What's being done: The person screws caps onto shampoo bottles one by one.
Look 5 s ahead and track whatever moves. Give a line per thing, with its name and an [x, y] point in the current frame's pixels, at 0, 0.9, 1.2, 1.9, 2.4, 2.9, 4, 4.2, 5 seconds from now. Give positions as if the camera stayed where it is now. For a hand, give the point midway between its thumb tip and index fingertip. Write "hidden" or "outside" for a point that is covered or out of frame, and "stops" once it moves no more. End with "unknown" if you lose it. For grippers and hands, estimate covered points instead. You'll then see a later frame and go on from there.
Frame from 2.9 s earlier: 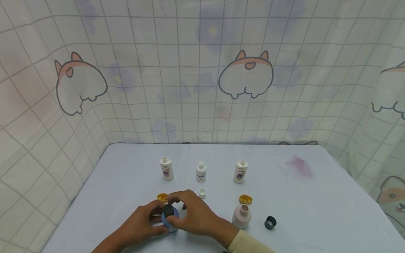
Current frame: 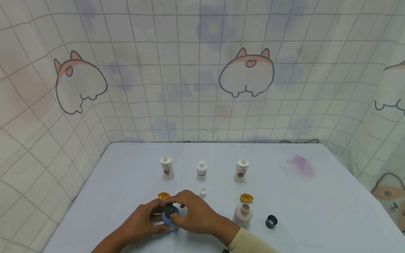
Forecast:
blue shampoo bottle: [170, 219] [170, 218] [170, 219] [171, 218] [168, 213] [161, 202] [144, 187] [143, 186] [136, 184]
black screw cap: [168, 209] [169, 209] [169, 209] [170, 208] [166, 203] [159, 195] [140, 178] [138, 178] [131, 174]
left hand: [171, 213] [172, 213] [172, 213] [172, 213] [168, 208] [162, 201] [145, 186] [144, 185] [137, 182]
right hand: [168, 205] [169, 205] [169, 206] [174, 204] [179, 202] [181, 202] [183, 203] stops

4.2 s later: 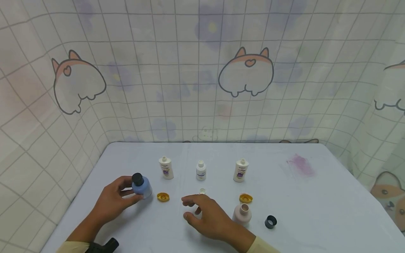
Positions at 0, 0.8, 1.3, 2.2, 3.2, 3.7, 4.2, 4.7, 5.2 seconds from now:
blue shampoo bottle: [142, 187] [135, 184] [132, 183] stops
black screw cap: [137, 179] [130, 175] [128, 174] stops
left hand: [143, 185] [136, 182] [134, 181] [133, 181] [129, 174] [136, 173] [153, 181] [171, 191] [184, 198]
right hand: [183, 204] [185, 204] [185, 204] [186, 204] [189, 206] [190, 208] [194, 207] [200, 205] [206, 203]

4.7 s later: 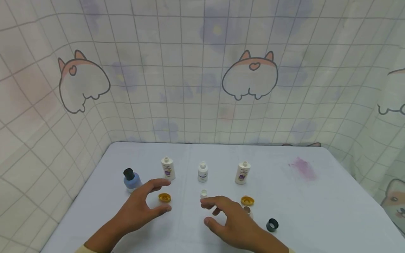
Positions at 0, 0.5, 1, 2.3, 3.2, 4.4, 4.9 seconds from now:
left hand: [172, 192] [185, 199] [191, 201] [208, 207] [216, 212] [225, 214] [229, 214]
right hand: [201, 206] [208, 205] [218, 203] [239, 202] [250, 206] [257, 210] [259, 214]

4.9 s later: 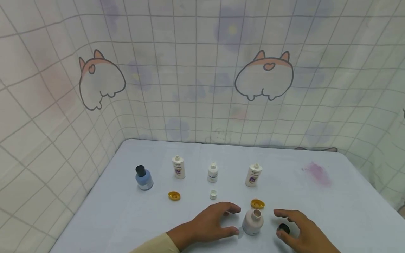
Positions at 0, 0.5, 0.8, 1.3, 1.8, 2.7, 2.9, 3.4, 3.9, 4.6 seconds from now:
pale pink shampoo bottle: [253, 221] [253, 221] [253, 221] [253, 221] [253, 220] [252, 221] [250, 220] [246, 221] [239, 222] [237, 221]
black screw cap: [283, 229] [283, 229] [283, 229] [282, 230] [282, 228] [281, 224] [280, 223] [278, 220] [273, 220] [264, 218]
left hand: [238, 216] [242, 217] [244, 217] [246, 217] [251, 217] [251, 218] [249, 218] [245, 219] [239, 219] [237, 220]
right hand: [270, 218] [274, 223] [275, 224] [277, 228] [275, 225] [274, 222] [273, 221] [272, 218] [268, 218] [259, 215]

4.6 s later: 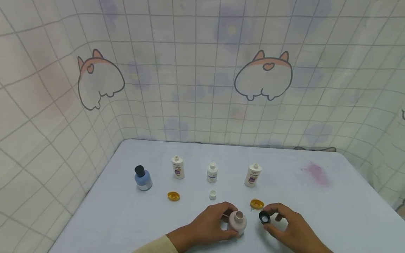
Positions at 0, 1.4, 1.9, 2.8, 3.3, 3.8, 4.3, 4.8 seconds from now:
black screw cap: [265, 217] [255, 216] [252, 217] [250, 214] [244, 213] [240, 214] stops
right hand: [259, 215] [252, 213] [248, 214] [246, 211] [240, 209] [237, 210] stops

